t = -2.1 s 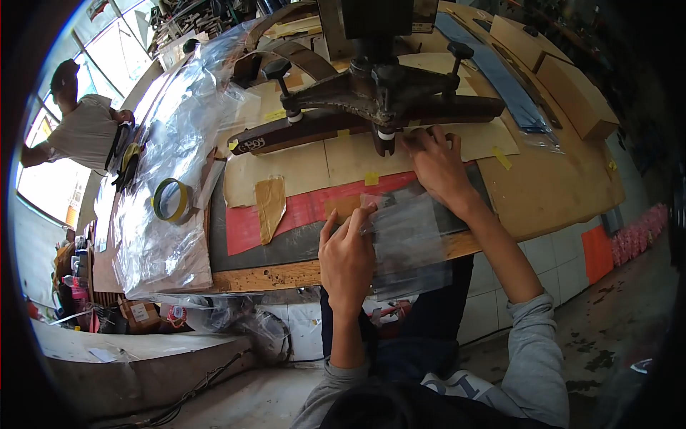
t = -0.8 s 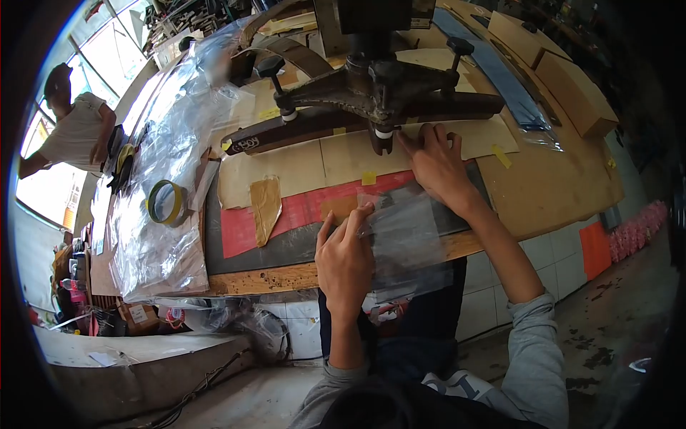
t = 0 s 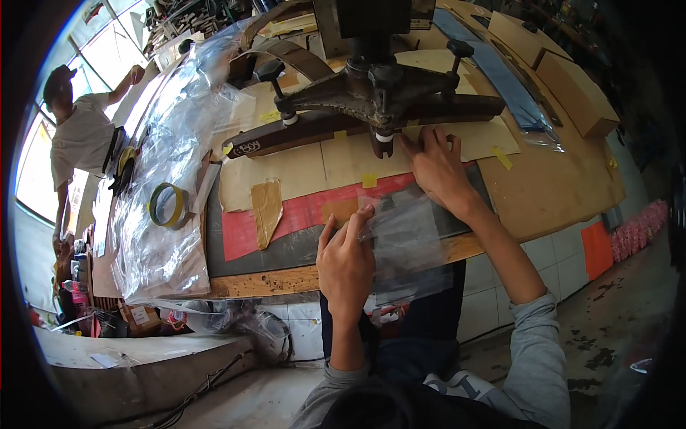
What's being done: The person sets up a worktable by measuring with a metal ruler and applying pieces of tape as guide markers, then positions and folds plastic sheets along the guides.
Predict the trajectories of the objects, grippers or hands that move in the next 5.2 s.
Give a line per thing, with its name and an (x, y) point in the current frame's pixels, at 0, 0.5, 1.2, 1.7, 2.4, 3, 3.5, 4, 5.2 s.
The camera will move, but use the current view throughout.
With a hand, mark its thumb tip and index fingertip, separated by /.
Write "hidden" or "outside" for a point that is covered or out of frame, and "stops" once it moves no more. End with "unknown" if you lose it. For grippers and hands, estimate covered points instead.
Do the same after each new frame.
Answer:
stack of clear plastic sheets: (407, 246) (407, 246) (407, 246) (407, 246) (407, 246) (407, 246) (407, 246) (407, 246) (378, 303)
left hand: (359, 237)/(365, 210) (361, 235)/(367, 211) (358, 237)/(371, 211) (363, 237)/(372, 209) (364, 236)/(370, 211) (362, 235)/(369, 212) (362, 235)/(370, 211) (362, 236)/(372, 210) (356, 275)/(349, 258)
right hand: (417, 157)/(403, 133) (418, 157)/(407, 135) (408, 238)/(411, 210) (404, 245)/(412, 216) stops

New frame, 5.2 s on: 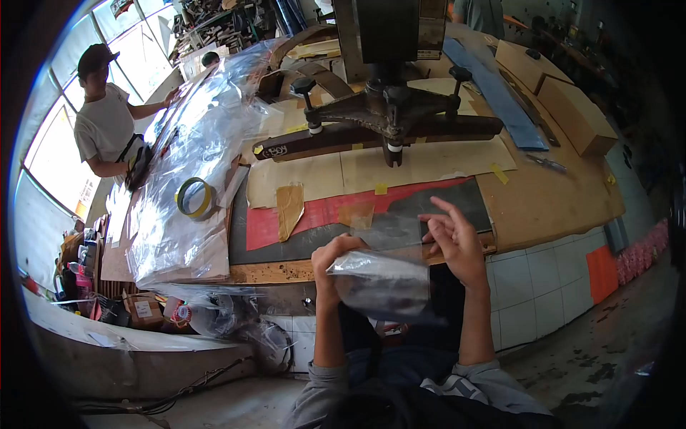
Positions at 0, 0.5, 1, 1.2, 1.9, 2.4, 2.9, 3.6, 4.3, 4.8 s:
stack of clear plastic sheets: (384, 283) (390, 314) (395, 310) (396, 309) (399, 307) (400, 303) (402, 300) (393, 267) (401, 276) (412, 296)
single clear plastic sheet: (392, 228) (397, 217) (402, 154) (400, 154) (404, 148) (404, 147) (404, 147) (399, 222) (425, 224) (444, 225)
left hand: (366, 261)/(361, 245) (376, 286)/(389, 276) (365, 286)/(392, 272) (366, 286)/(393, 273) (373, 283)/(392, 272) (375, 281)/(392, 269) (364, 285)/(392, 266) (368, 254)/(372, 243) (378, 246)/(380, 250) (400, 277)/(395, 280)
right hand: (431, 220)/(431, 201) (425, 196)/(443, 164) (428, 201)/(445, 153) (431, 201)/(443, 154) (436, 158)/(441, 143) (448, 140)/(437, 130) (452, 144)/(438, 131) (428, 233)/(416, 226) (432, 256)/(420, 263) (470, 229)/(456, 230)

